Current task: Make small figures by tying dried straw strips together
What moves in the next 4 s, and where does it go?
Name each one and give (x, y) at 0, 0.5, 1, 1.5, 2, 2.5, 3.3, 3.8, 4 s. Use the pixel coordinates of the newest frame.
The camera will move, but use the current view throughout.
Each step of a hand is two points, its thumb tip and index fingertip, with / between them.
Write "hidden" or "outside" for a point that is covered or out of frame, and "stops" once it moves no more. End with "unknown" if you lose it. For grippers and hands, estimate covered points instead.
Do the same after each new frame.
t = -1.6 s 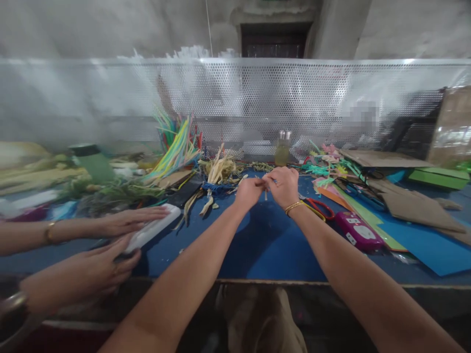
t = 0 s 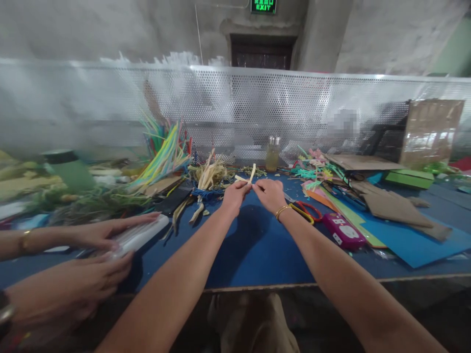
left hand: (255, 185)/(252, 186) (256, 189)/(253, 178) (252, 188)/(248, 182) (250, 187)/(247, 183) (248, 184)/(245, 178) (253, 184)/(254, 183) (257, 190)/(256, 190) stops
right hand: (254, 186)/(258, 195) (253, 186)/(256, 177) (254, 186)/(255, 187) (255, 185)/(257, 189) (255, 187)/(257, 185) (255, 187)/(255, 188) (253, 185)/(255, 187) (255, 184)/(255, 186) (259, 181)/(258, 183)

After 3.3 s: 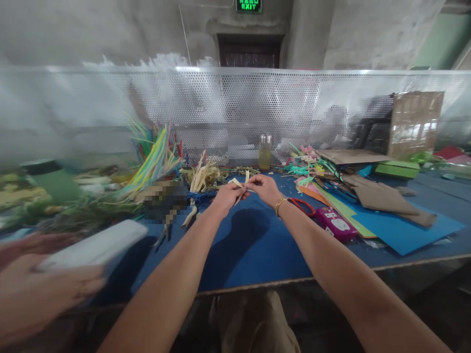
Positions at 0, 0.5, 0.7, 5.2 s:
knotted pale straw strips: (244, 186) (244, 188) (248, 185) (213, 198)
right hand: (245, 185)/(247, 187) (246, 183)/(248, 186) (251, 180)/(250, 182) (221, 207)/(222, 214)

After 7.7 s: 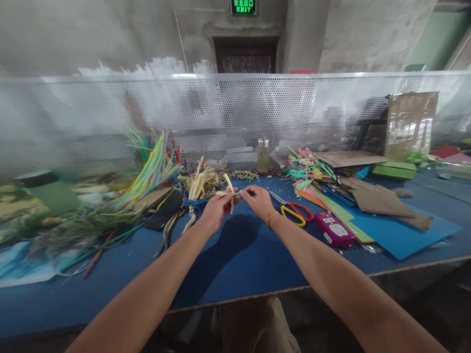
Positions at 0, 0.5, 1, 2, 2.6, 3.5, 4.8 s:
knotted pale straw strips: (233, 194) (232, 194) (237, 195) (240, 194) (236, 197) (239, 187) (237, 199)
left hand: (236, 194)/(237, 190) (240, 197)/(238, 195) (239, 197)/(240, 197) (243, 199)/(243, 200) (239, 200)/(241, 199) (239, 198)/(239, 191) (241, 199)/(238, 201)

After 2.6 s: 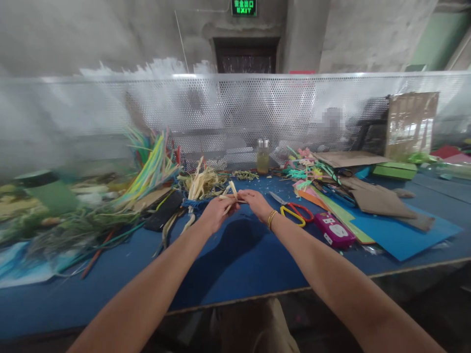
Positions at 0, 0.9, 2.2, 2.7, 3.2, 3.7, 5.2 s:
knotted pale straw strips: (236, 197) (239, 188) (237, 199) (240, 199) (233, 193) (237, 196) (241, 199)
left hand: (239, 200)/(241, 199) (239, 198)/(239, 192) (241, 199)/(238, 202) (244, 202)/(241, 201) (236, 197)/(232, 195) (241, 201)/(240, 198) (240, 197)/(241, 202)
right hand: (237, 193)/(236, 199) (240, 194)/(242, 192) (238, 193)/(241, 196) (241, 191)/(244, 195) (241, 190)/(243, 193) (242, 193)/(247, 187) (240, 194)/(242, 197)

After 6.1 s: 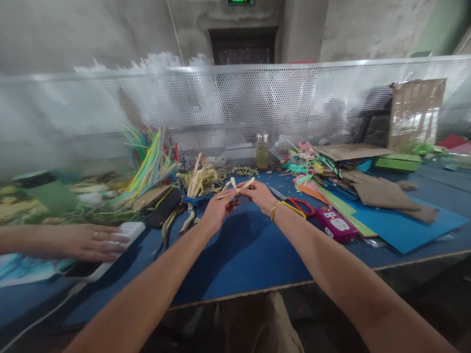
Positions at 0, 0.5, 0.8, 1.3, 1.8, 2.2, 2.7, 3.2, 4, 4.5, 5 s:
knotted pale straw strips: (238, 190) (236, 194) (236, 196) (236, 197) (239, 198) (240, 197) (240, 197) (240, 198) (237, 193) (242, 199) (239, 199)
left hand: (238, 192)/(239, 191) (241, 195)/(239, 197) (241, 196)/(239, 199) (242, 198)/(240, 200) (243, 199)/(239, 200) (242, 202)/(244, 197) (246, 205)/(244, 200) (245, 205)/(244, 199) (240, 197)/(238, 195) (243, 202)/(245, 201) (242, 197)/(241, 201)
right hand: (237, 191)/(237, 189) (237, 191)/(238, 192) (238, 191)/(242, 194) (239, 193)/(241, 196) (242, 190)/(244, 195) (244, 189)/(247, 194) (244, 190)/(247, 195) (244, 190)/(248, 196) (244, 187)/(244, 185) (240, 190)/(243, 193) (240, 190)/(242, 194)

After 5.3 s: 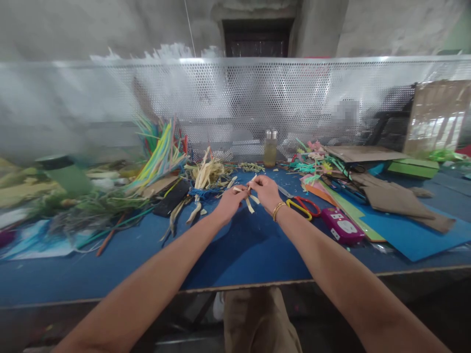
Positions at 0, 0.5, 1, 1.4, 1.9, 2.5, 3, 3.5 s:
left hand: (251, 192)/(249, 195) (247, 191)/(244, 193) (248, 195)/(246, 183) (249, 192)/(247, 190) (251, 194)/(248, 193) (252, 196)/(252, 200) (250, 192)/(252, 195) (246, 194)/(249, 187)
right hand: (250, 183)/(251, 189) (252, 180)/(251, 174) (248, 181)/(250, 185) (244, 185)/(246, 190) (247, 184)/(248, 188) (245, 188)/(245, 192) (248, 181)/(246, 185) (256, 181)/(245, 178)

